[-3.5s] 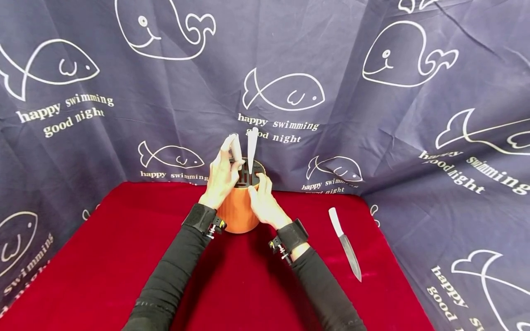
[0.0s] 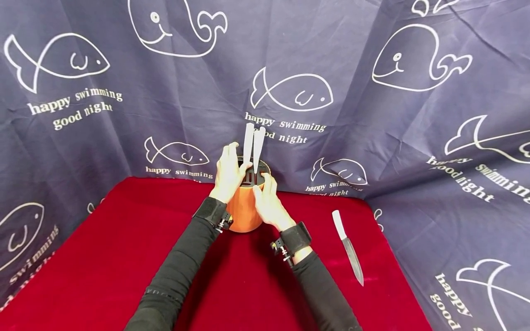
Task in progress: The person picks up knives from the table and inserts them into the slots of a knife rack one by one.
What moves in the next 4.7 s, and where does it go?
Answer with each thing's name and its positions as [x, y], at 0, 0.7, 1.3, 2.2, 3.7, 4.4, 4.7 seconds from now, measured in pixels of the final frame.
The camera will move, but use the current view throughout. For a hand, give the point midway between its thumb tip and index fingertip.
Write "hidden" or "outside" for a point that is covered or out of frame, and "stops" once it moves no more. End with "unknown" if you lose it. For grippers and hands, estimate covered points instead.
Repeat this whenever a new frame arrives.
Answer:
right hand: [256, 181] [257, 176] [262, 174] [272, 214] [303, 222] [330, 197] [333, 199]

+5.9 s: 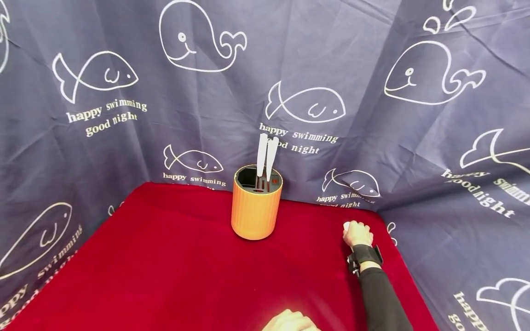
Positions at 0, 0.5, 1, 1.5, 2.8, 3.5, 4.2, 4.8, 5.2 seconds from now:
white-handled kitchen knife: [347, 226] [348, 229] [349, 226] [352, 213] [328, 203] [311, 206] [292, 210] [281, 217] [275, 221]
left hand: outside outside outside [308, 306] [281, 250] [284, 234] [280, 221] [274, 216] [268, 219]
right hand: [349, 233] [348, 237] [349, 235] [351, 219] [323, 182] [302, 188] [282, 204] [271, 218] [267, 223]

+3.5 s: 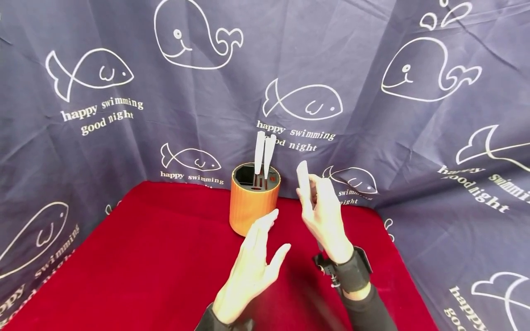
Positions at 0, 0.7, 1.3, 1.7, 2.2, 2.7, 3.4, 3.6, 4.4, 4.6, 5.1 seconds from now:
white-handled kitchen knife: [308, 204] [289, 207] [277, 215] [272, 218] [266, 221] [259, 221] [249, 217] [245, 212] [245, 193] [248, 191] [250, 185]
left hand: [281, 232] [278, 219] [271, 214] [266, 217] [261, 220] [259, 217] [242, 206] [237, 205] [234, 193] [239, 191] [246, 185]
right hand: [299, 185] [279, 202] [268, 216] [264, 221] [259, 227] [268, 210] [274, 190] [274, 188] [274, 186] [271, 185] [271, 181]

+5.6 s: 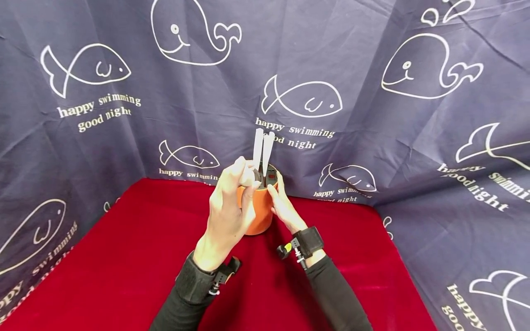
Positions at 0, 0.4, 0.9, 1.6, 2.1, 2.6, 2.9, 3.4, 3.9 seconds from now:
white-handled kitchen knife: [250, 176] [251, 170] [253, 167] [254, 165] [256, 165] stops
left hand: [247, 173] [250, 166] [251, 165] [253, 161] [257, 161] stops

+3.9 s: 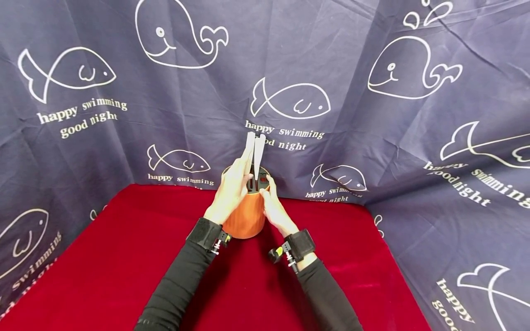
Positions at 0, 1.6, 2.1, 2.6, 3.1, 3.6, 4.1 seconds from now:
right hand: [261, 183] [260, 182] [260, 182] [262, 182] [295, 167] [313, 159] unknown

